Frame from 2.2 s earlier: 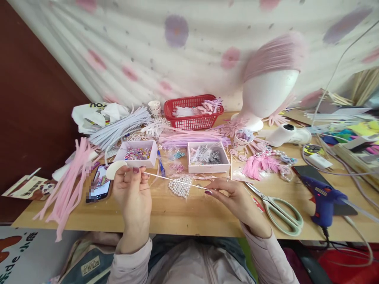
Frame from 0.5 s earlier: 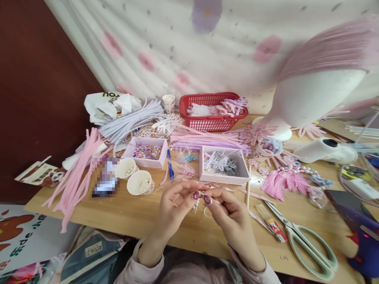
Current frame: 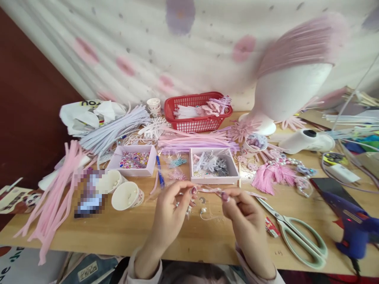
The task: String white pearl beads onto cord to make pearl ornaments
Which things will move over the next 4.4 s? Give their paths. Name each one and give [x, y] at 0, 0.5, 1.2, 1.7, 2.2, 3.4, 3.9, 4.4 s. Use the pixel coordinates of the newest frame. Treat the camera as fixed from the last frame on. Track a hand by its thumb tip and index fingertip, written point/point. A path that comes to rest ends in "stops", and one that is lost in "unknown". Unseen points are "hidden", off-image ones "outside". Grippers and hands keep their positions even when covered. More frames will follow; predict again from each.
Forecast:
white cord with pearl bead: [213, 207] [227, 204] [235, 200] [231, 194] [203, 200] [206, 199] [208, 203] [211, 204]
left hand: [191, 187]/[198, 188] [198, 171]/[202, 177] [201, 171]/[200, 173] [221, 174]/[212, 177] [192, 182]/[193, 187] [197, 192]/[191, 192] [197, 195]/[191, 194] [198, 197]/[193, 199]
right hand: [224, 193]/[221, 195] [262, 178]/[262, 180] [255, 177]/[258, 192] [239, 188]/[235, 194] [197, 197]/[195, 201] [197, 197]/[201, 207] [197, 200]/[200, 209] [199, 204]/[202, 211]

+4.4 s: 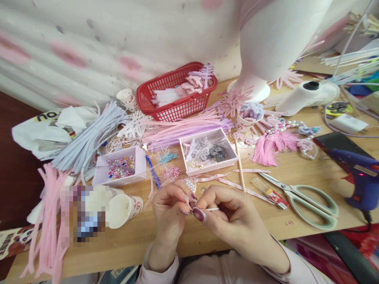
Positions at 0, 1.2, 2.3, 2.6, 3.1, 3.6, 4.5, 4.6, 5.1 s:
white cord with pearl bead: [208, 209] [211, 212] [212, 213] [211, 216] [204, 216] [211, 218] stops
left hand: [188, 209]/[186, 206] [191, 219]/[189, 213] [191, 221]/[188, 217] [190, 224]/[186, 217] [192, 220]/[189, 217] [194, 221]/[195, 209] [198, 211]/[198, 213] [199, 211]/[198, 213] [195, 209]/[195, 213]
right hand: [194, 211]/[200, 217] [193, 220]/[202, 222] [199, 215]/[195, 217] [203, 215]/[196, 219] [208, 214]/[199, 217] [207, 214]/[199, 217] stops

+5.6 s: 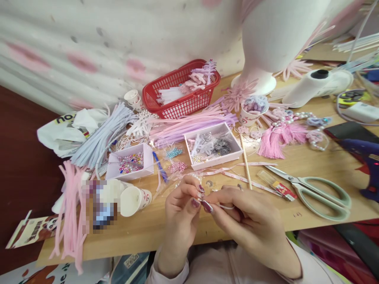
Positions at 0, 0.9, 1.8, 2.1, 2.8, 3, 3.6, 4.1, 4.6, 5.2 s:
white cord with pearl bead: [217, 206] [208, 189] [206, 194] stops
left hand: [199, 198]/[198, 201] [189, 196]/[185, 196] [194, 196]/[194, 196] [198, 195]/[196, 196] [198, 197]/[197, 198] [199, 197]/[198, 198] [201, 201]/[199, 200] [203, 197]/[201, 197] [202, 195]/[201, 197] [196, 198]/[194, 199]
right hand: [209, 203]/[203, 208] [250, 181]/[245, 180] [245, 174]/[242, 178] [249, 172]/[244, 175] [240, 168]/[238, 173] [239, 169]/[241, 173] [247, 171]/[245, 176] [243, 171]/[240, 176] [244, 171]/[242, 176] [210, 202]/[207, 206]

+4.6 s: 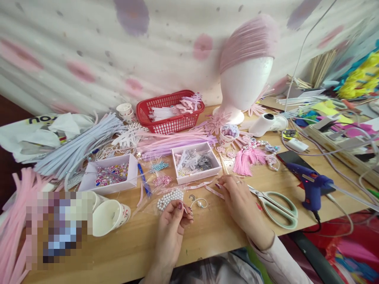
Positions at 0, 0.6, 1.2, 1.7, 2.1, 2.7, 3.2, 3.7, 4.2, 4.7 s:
left hand: [186, 206]/[183, 210] [180, 209]/[177, 212] [180, 210]/[176, 211] [180, 210]/[176, 210] [180, 210]/[177, 211] [180, 211]/[177, 212] [181, 211]/[177, 212] [181, 210]/[177, 211] [182, 210]/[178, 209] [183, 211]/[180, 213]
right hand: [222, 185]/[220, 189] [192, 214]/[189, 218] [192, 213]/[189, 217] [193, 213]/[190, 218] [193, 214]/[190, 218] [192, 214]/[189, 217] [192, 214]/[188, 219] [192, 214]/[188, 217] [193, 215]/[189, 218] [194, 216]/[190, 220]

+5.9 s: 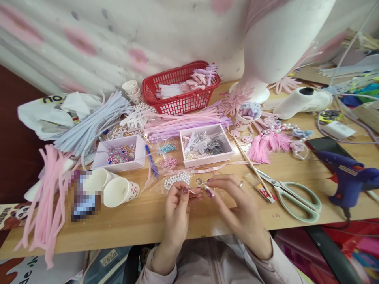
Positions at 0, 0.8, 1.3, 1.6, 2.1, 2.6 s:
white cord with pearl bead: [195, 192] [196, 193] [207, 187] [215, 190] [227, 182] [224, 187]
left hand: [188, 187]/[187, 190] [183, 185]/[186, 191] [187, 174]/[186, 175] [191, 150]/[195, 147] [222, 179]/[224, 180] [221, 187]/[218, 195]
right hand: [213, 187]/[208, 186] [204, 196]/[198, 198] [217, 189]/[218, 194] [227, 186]/[225, 192] [230, 182]/[225, 184] [230, 183]/[228, 187]

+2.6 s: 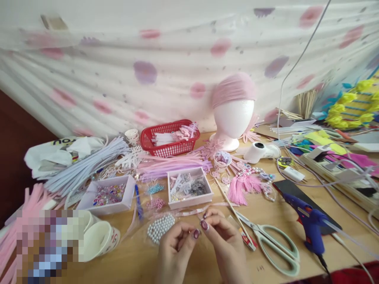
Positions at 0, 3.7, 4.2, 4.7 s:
white cord with pearl bead: [200, 230] [189, 242] [189, 241] [189, 238]
left hand: [197, 229]/[197, 240] [182, 245]/[186, 249] stops

